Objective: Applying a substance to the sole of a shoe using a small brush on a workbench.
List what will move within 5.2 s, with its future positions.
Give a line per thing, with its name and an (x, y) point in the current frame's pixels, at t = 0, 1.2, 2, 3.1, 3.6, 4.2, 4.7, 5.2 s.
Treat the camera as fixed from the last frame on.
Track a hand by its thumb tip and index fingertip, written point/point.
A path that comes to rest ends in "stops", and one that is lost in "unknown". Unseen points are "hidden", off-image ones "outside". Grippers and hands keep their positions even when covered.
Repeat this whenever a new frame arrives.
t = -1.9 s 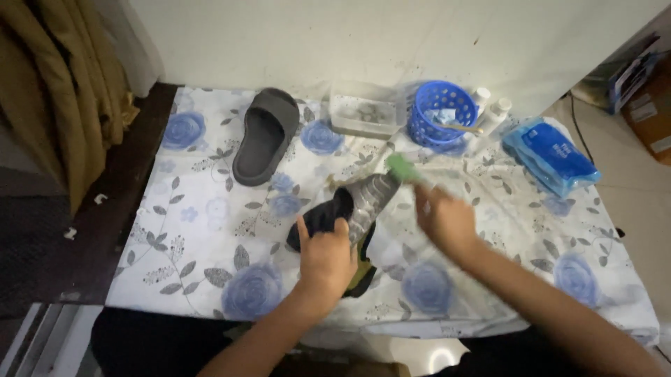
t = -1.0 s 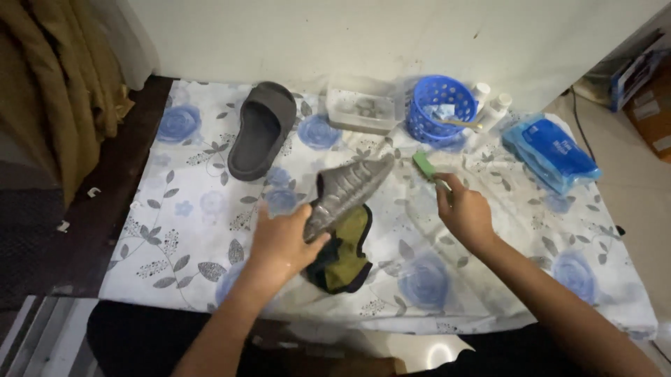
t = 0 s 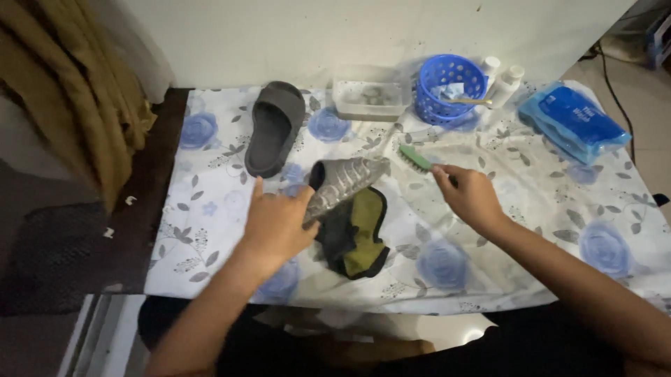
soapy gray slide sandal: (335, 191) (334, 200) (342, 202) (330, 217) (323, 218) (314, 217) (327, 220) (341, 218)
small green scrub brush: (423, 162) (411, 163) (411, 172) (417, 170) (384, 185) (382, 176) (391, 177) (397, 182)
left hand: (316, 227)/(308, 199) (335, 232)/(309, 221) (335, 234)/(307, 212) (359, 212)/(343, 179) (353, 214)/(331, 182) (342, 212)/(323, 174) (361, 213)/(343, 176) (374, 215)/(365, 194)
right hand: (438, 170)/(434, 169) (420, 174)/(419, 168) (425, 178)/(414, 175) (427, 181)/(422, 175) (405, 202)/(392, 183) (386, 183)/(379, 173) (403, 173)/(397, 179) (414, 173)/(399, 198)

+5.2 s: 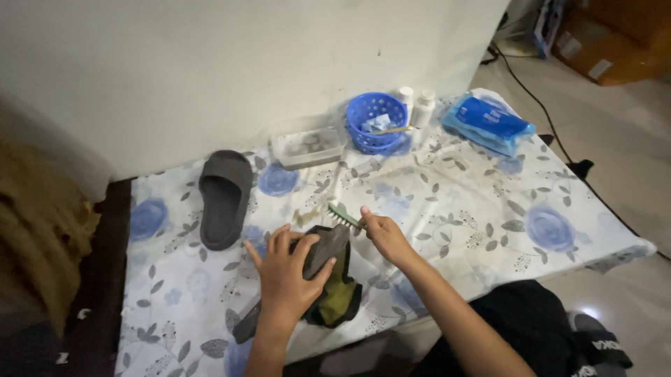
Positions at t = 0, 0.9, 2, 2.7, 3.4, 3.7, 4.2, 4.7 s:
soapy gray slide sandal: (302, 270) (298, 270) (293, 283) (298, 283) (295, 284) (291, 290) (297, 286) (295, 285)
small green scrub brush: (349, 220) (363, 218) (355, 238) (359, 228) (359, 228) (349, 241) (357, 226) (362, 223)
left hand: (333, 259)/(320, 241) (335, 253)/(321, 236) (348, 270)/(324, 244) (354, 276)/(323, 247) (350, 277)/(322, 250) (348, 277)/(324, 250) (348, 273)/(323, 244) (347, 270)/(323, 243)
right hand: (361, 209)/(356, 233) (360, 212)/(366, 226) (354, 219)/(371, 236) (358, 220)/(379, 238) (355, 221)/(369, 241) (348, 230)/(363, 242) (360, 218)/(367, 235) (362, 213)/(366, 217)

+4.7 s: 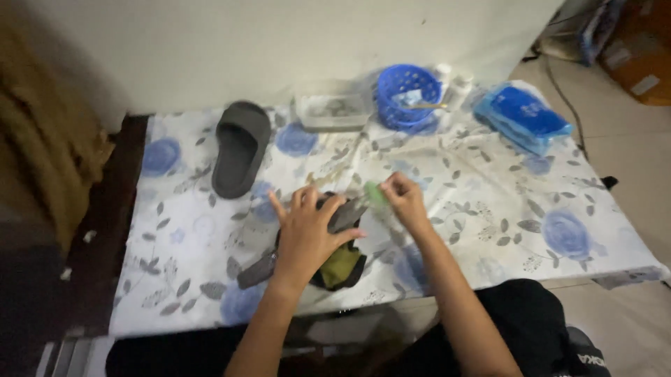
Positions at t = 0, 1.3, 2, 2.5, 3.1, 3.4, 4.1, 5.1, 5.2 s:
small green scrub brush: (379, 196) (371, 199) (369, 199) (380, 193) (380, 191) (378, 196) (381, 209) stops
left hand: (361, 234)/(341, 204) (362, 235)/(340, 207) (364, 237)/(341, 208) (362, 237)/(342, 209) (362, 237)/(341, 209) (357, 245)/(342, 220) (355, 244)/(331, 241) (349, 249)/(321, 240) (351, 250)/(324, 239)
right hand: (380, 185)/(383, 190) (368, 185)/(371, 186) (370, 194)/(390, 188) (384, 187)/(393, 186) (379, 184)/(383, 188) (379, 183)/(381, 186) (381, 188)/(385, 187) (372, 197)/(371, 209) (376, 200)/(378, 213)

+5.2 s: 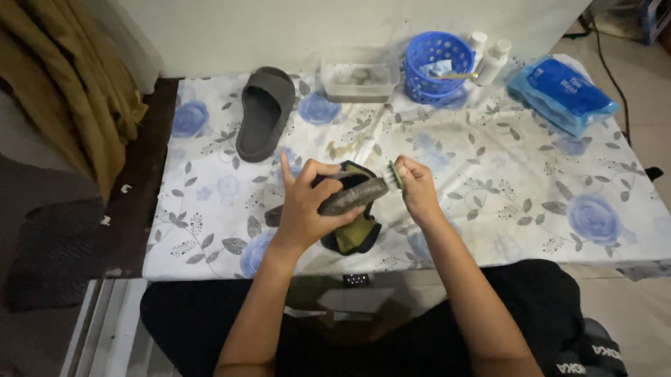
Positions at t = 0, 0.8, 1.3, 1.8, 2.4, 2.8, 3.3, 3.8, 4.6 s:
soapy gray slide sandal: (333, 199) (339, 196) (341, 199) (331, 200) (325, 199) (337, 180) (329, 159) (334, 171) (332, 171)
small green scrub brush: (396, 175) (400, 173) (404, 173) (399, 181) (398, 184) (424, 160) (399, 127) (367, 72) (384, 63)
left hand: (363, 208)/(338, 196) (372, 202)/(349, 190) (373, 203)/(355, 191) (374, 200)/(358, 189) (375, 197)/(361, 182) (322, 215)/(308, 160) (312, 202)/(298, 178) (345, 239)/(335, 209) (335, 241)/(325, 217)
right hand: (393, 167)/(394, 180) (402, 166)/(407, 185) (407, 165)/(412, 183) (403, 164)/(412, 184) (404, 165)/(412, 185) (434, 150)/(431, 172) (411, 145)/(412, 136) (383, 71)/(379, 72) (398, 84)/(392, 71)

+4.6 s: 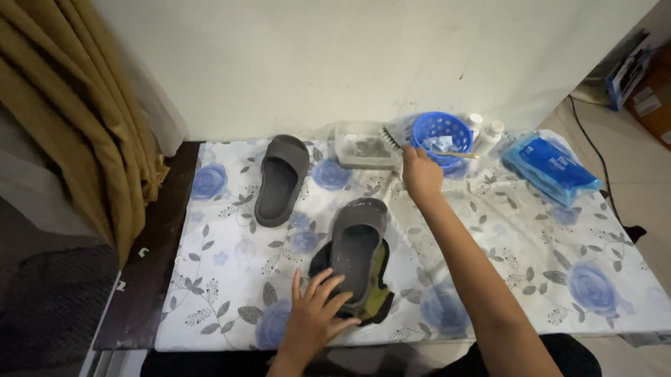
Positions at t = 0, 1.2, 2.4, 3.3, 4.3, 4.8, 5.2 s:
soapy gray slide sandal: (355, 249) (356, 238) (365, 249) (372, 249) stops
small green scrub brush: (397, 143) (412, 152) (405, 221) (392, 240) (371, 286) (380, 277) (393, 253)
left hand: (359, 320)/(349, 295) (344, 282)/(331, 267) (362, 287)/(349, 270) (364, 292)/(352, 277) (364, 290)/(351, 275) (363, 292)/(352, 278) (364, 291)/(350, 282)
right hand: (410, 163)/(405, 150) (412, 180)/(413, 162) (412, 249)/(410, 242) (402, 267)/(402, 267) (385, 295)/(389, 295) (391, 288)/(398, 292) (404, 272)/(405, 271)

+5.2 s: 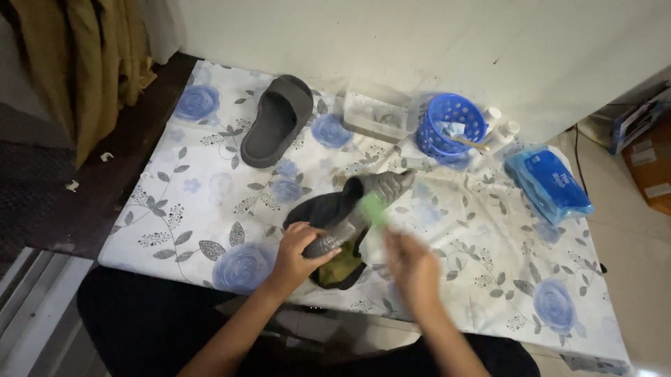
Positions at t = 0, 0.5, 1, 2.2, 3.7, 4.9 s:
soapy gray slide sandal: (358, 212) (356, 207) (353, 212) (355, 210) (363, 216) (370, 230)
small green scrub brush: (379, 218) (348, 241) (329, 264) (389, 209) (424, 188) (423, 187)
left hand: (337, 251)/(325, 239) (335, 251)/(323, 234) (324, 254)/(324, 243) (338, 249)/(325, 237) (340, 253)/(332, 244) (336, 267)/(341, 264)
right hand: (385, 240)/(386, 239) (363, 262)/(368, 262) (351, 278)/(347, 266) (389, 229)/(393, 238) (418, 206)/(421, 210) (423, 201)/(425, 202)

